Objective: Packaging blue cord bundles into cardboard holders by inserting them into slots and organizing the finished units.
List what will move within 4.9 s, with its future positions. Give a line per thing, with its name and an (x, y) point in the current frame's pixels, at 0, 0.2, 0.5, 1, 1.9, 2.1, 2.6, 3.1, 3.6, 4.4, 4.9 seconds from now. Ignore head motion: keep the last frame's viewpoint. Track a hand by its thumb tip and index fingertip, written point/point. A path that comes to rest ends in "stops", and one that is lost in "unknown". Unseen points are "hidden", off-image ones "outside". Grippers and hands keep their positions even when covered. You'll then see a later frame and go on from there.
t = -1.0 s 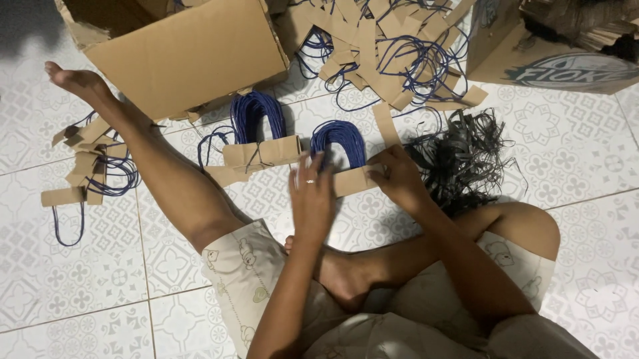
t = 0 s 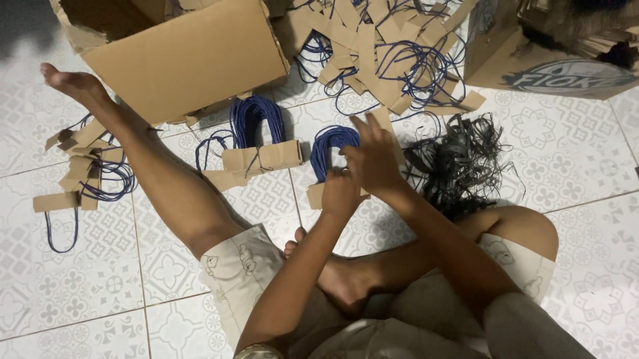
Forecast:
cardboard strip with blue cord loop: (390, 130) (390, 130) (390, 130) (390, 130) (390, 130) (390, 130) (390, 130) (390, 130) (390, 130) (394, 133) (474, 112)
left hand: (371, 200)/(350, 177) (371, 199)/(350, 179) (369, 201)/(353, 172) (362, 198)/(352, 172) (359, 196)/(348, 173) (360, 198)/(348, 174) (333, 177)/(321, 157) (298, 175)/(305, 183) (300, 176)/(294, 170) (365, 199)/(352, 170) (393, 205)/(383, 187)
right hand: (351, 155)/(344, 152) (351, 138)/(343, 120) (355, 130)/(344, 100) (342, 132)/(341, 129) (383, 169)/(386, 161) (392, 160)/(382, 165) (401, 151)/(386, 163) (383, 150)/(376, 163) (392, 143)/(394, 145) (395, 155)/(398, 146) (445, 140)/(452, 136)

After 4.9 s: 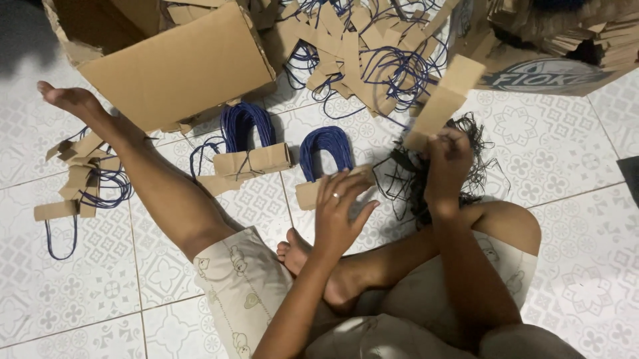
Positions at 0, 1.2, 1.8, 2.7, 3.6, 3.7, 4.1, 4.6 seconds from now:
cardboard strip with blue cord loop: (439, 108) (340, 184) (342, 185) (352, 183) (352, 184) (355, 184) (355, 184) hidden
left hand: (380, 202)/(369, 185) (326, 199)/(323, 191) (320, 189)/(320, 182) (367, 197)/(346, 164) (357, 199)/(340, 177) (357, 200)/(341, 177) (349, 200)/(340, 179) (350, 200)/(342, 175)
right hand: (429, 138)/(437, 134) (364, 186)/(363, 173) (360, 185)/(357, 173) (360, 193)/(354, 172) (363, 193)/(363, 182) (363, 194)/(361, 181) (363, 197)/(359, 172) (351, 165)/(336, 160)

